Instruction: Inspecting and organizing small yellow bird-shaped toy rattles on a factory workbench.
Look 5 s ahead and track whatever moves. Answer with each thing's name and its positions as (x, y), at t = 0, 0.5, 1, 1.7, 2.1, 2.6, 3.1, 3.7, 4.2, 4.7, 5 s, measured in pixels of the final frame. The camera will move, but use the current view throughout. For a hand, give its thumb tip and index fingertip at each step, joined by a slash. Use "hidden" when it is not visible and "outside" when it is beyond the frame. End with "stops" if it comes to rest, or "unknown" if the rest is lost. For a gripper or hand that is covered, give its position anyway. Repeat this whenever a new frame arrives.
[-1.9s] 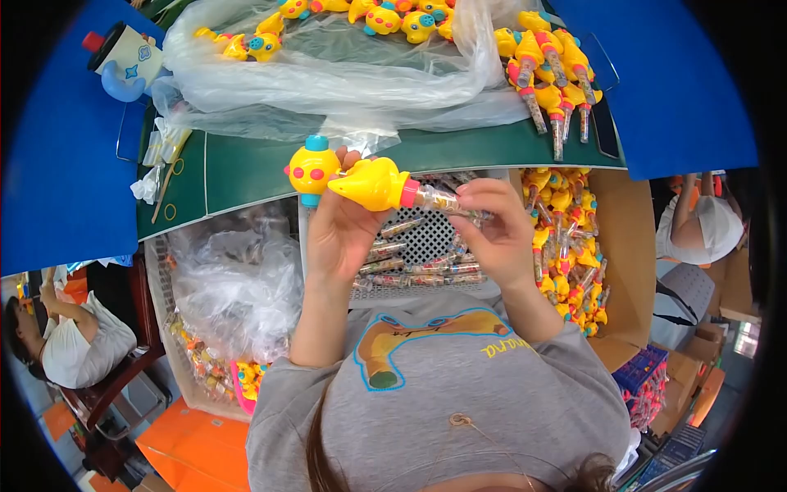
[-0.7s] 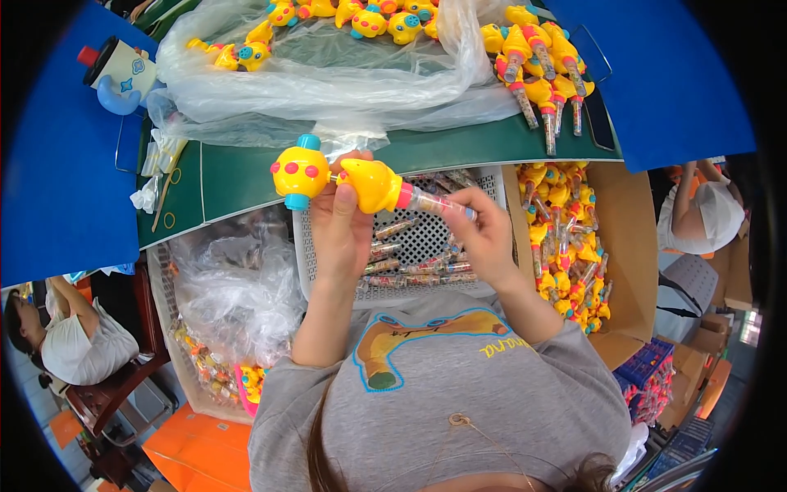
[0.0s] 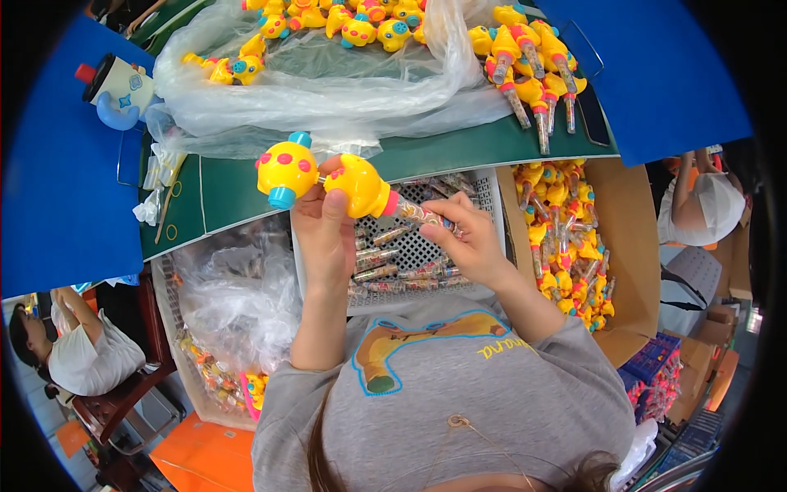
yellow toy rattle: (330, 181) (507, 7) (469, 19) stops
clear candy tube: (424, 216) (531, 61) (433, 33) stops
yellow toy rattle: (236, 70) (236, 70) (239, 47) (273, 198) (306, 199) (314, 210) (307, 208) (327, 177) (478, 63) stops
clear candy tube: hidden hidden hidden (399, 204) (415, 215) (425, 224) (419, 234) (423, 223) (453, 113) stops
yellow toy rattle: hidden hidden hidden hidden hidden hidden hidden (348, 33) (360, 27) (316, 21) (257, 204)
left hand: (334, 190)/(330, 160) (317, 72)/(284, 54) (257, 42)/(221, 35) (212, 231)/(249, 179) (244, 221)/(294, 166) (339, 208)/(333, 171) (329, 210)/(324, 173) (369, 198)/(359, 139) (380, 43)/(367, 12) (311, 10)/outside (194, 201)/(239, 147)
right hand: (420, 236)/(421, 207) (528, 77)/(536, 53) (452, 203)/(440, 191) (406, 223)/(401, 202) (403, 228)/(401, 196) (409, 231)/(408, 212) (409, 225)/(397, 221) (432, 209)/(412, 220) (474, 135)/(482, 104) (434, 213)/(425, 201) (397, 222)/(381, 210)

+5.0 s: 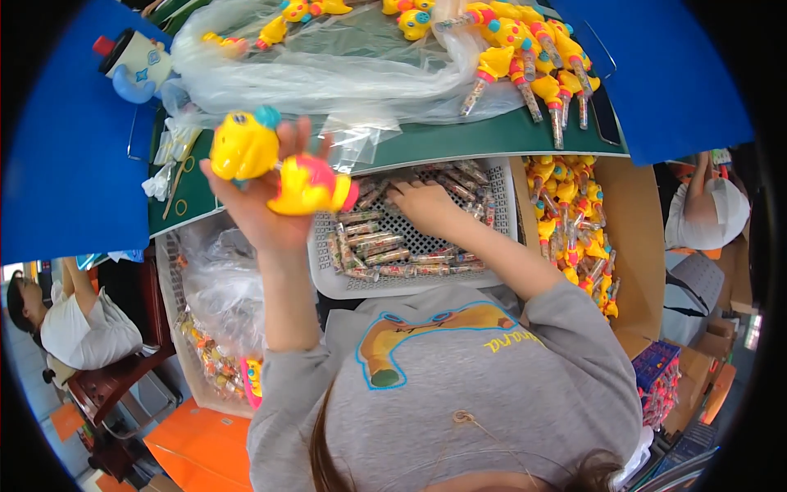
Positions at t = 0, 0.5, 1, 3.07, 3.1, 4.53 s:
yellow toy rattle: (280, 167) (303, 204) (322, 207) (473, 20) stops
clear candy tube: hidden (418, 214) (419, 210) (435, 54) stops
yellow toy rattle: (416, 21) (416, 21) (416, 21) (399, 14) (392, 12) (333, 191)
left hand: (212, 165)/(263, 115) (287, 190)/(298, 169) (324, 194)/(324, 170) (406, 24)/outside (398, 20)/outside (308, 171)/(315, 156)
right hand: (410, 208)/(394, 195) (408, 230)/(411, 208) (412, 220)/(418, 198) (450, 192)/(455, 187) (450, 195)/(454, 190) (416, 251)/(423, 237)

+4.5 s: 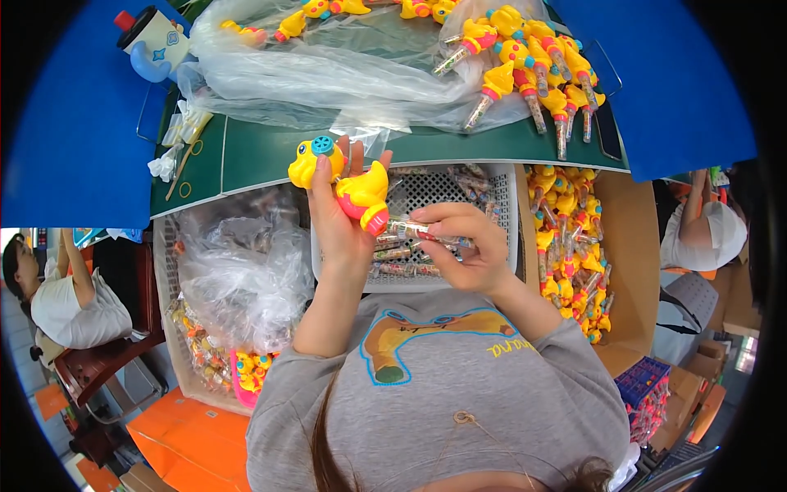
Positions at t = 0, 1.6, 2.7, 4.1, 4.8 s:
yellow toy rattle: (342, 182) (325, 181) (531, 41) stops
clear candy tube: (428, 234) (415, 225) (519, 78) stops
yellow toy rattle: (301, 17) (301, 17) (303, 15) (334, 186) (339, 183)
left hand: (320, 160)/(327, 147) (333, 165)/(293, 157) (314, 19)/(292, 7) (355, 187)/(344, 167) (364, 183)/(350, 161)
right hand: (421, 245)/(430, 230) (412, 225)/(402, 235) (527, 113)/(535, 87) (423, 226)/(422, 199) (421, 229)/(409, 215)

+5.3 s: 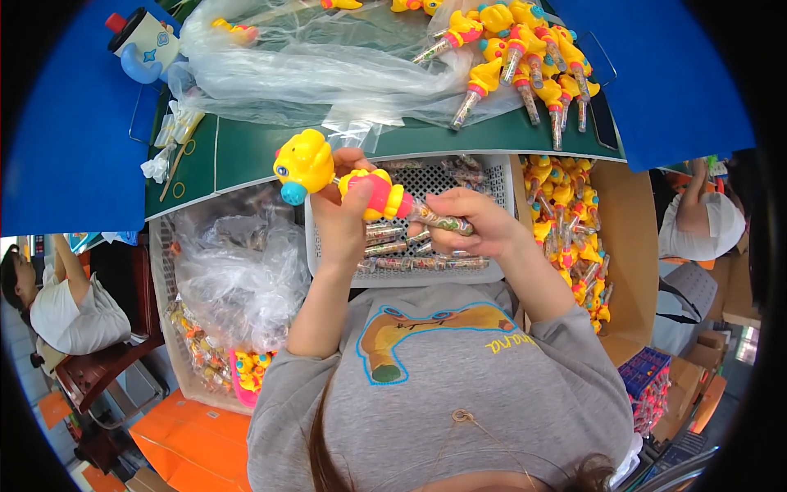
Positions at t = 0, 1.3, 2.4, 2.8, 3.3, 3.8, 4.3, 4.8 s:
yellow toy rattle: (339, 181) (357, 118) (476, 26) stops
clear candy tube: (440, 220) (440, 169) (491, 76) stops
yellow toy rattle: hidden hidden outside (331, 153) (375, 163) (363, 173) (345, 165) (343, 146)
clear candy tube: hidden hidden (425, 209) (444, 198) (431, 225) (452, 206) (447, 197) (432, 197)
left hand: (363, 176)/(345, 153) (371, 128)/(359, 107) outside (279, 182)/(336, 143) (365, 198)/(378, 162) (398, 208)/(373, 165) (392, 197)/(358, 159) (383, 177)/(348, 145)
right hand: (423, 202)/(407, 227) (433, 187)/(427, 167) (433, 207)/(432, 196) (434, 214)/(437, 195) (436, 244)/(447, 227) (456, 206)/(462, 191) (445, 198)/(450, 187) (426, 213)/(426, 184)

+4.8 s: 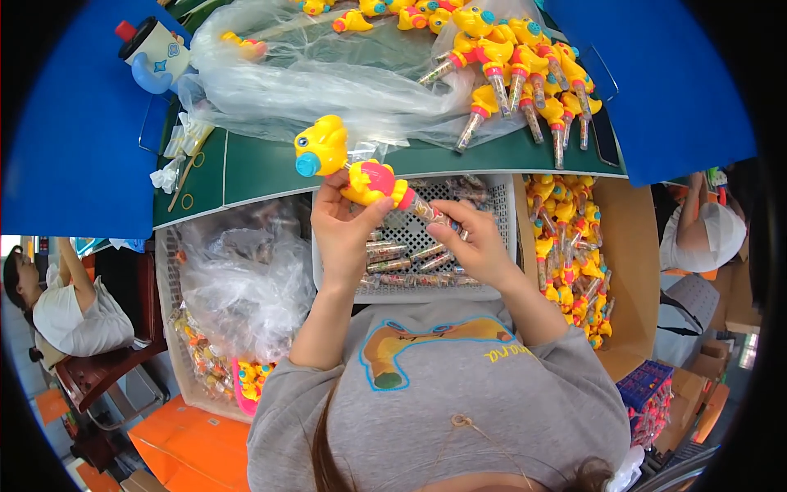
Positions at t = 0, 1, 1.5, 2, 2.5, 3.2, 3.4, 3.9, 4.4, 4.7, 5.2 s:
yellow toy rattle: (350, 166) (427, 72) stops
clear candy tube: (435, 218) (457, 117) stops
yellow toy rattle: (245, 44) (277, 27) (214, 30) (319, 190) (338, 211) (347, 211) (354, 212) (346, 212) (340, 201) stops
clear candy tube: hidden hidden hidden (445, 244) (439, 236) (437, 235) (437, 235) (438, 231) (436, 231) (430, 233) (428, 234)
left hand: (389, 198)/(355, 166) (294, 41)/(281, 32) (189, 51)/(223, 22) (325, 206)/(329, 168) (354, 213)/(348, 183) (365, 211)/(360, 190) (382, 217)/(368, 192) (371, 210)/(358, 187) (368, 203)/(355, 179) stops
right hand: (430, 233)/(430, 204) (494, 184)/(496, 163) (433, 244)/(425, 234) (429, 265)/(432, 238) (421, 245)/(437, 228) (423, 248)/(437, 228) (436, 231)/(440, 232) (430, 241)/(440, 222) (437, 236)/(440, 224) (439, 225)/(432, 222) (423, 243)/(427, 220)

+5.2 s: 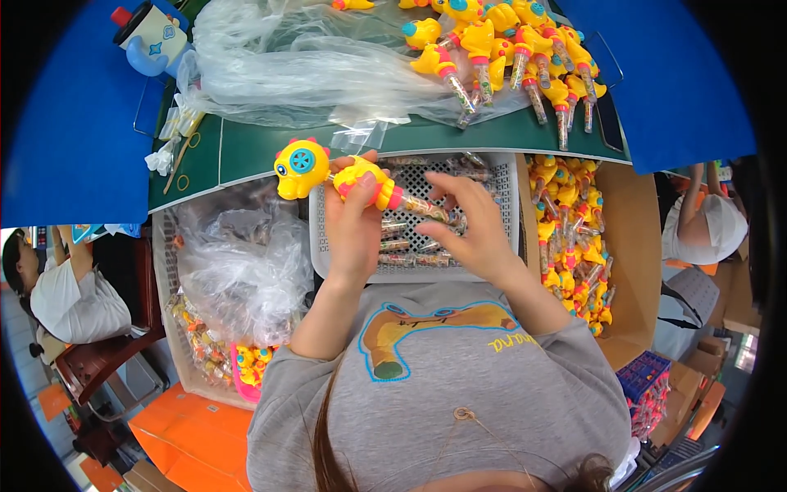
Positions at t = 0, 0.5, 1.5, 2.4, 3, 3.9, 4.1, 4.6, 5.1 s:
yellow toy rattle: (336, 176) (341, 152) (389, 47) stops
clear candy tube: (429, 210) (434, 201) (429, 83) stops
yellow toy rattle: hidden hidden outside (323, 186) (339, 190) (339, 187) (345, 190) (350, 200) (341, 190)
clear candy tube: hidden hidden hidden (445, 237) (434, 216) (441, 216) (438, 218) (451, 235) (436, 226)
left hand: (368, 181)/(352, 158) (373, 152)/(366, 129) (426, 0)/outside (334, 206)/(320, 168) (376, 207)/(343, 176) (388, 209)/(343, 175) (397, 215)/(352, 179) (406, 231)/(361, 191) (386, 214)/(346, 178)
right hand: (424, 219)/(428, 196) (427, 212)/(427, 183) (481, 186)/(479, 179) (441, 253)/(436, 231) (432, 225)/(437, 206) (440, 217)/(442, 201) (442, 219)/(440, 204) (465, 198)/(446, 212) (623, 452)/(592, 472)

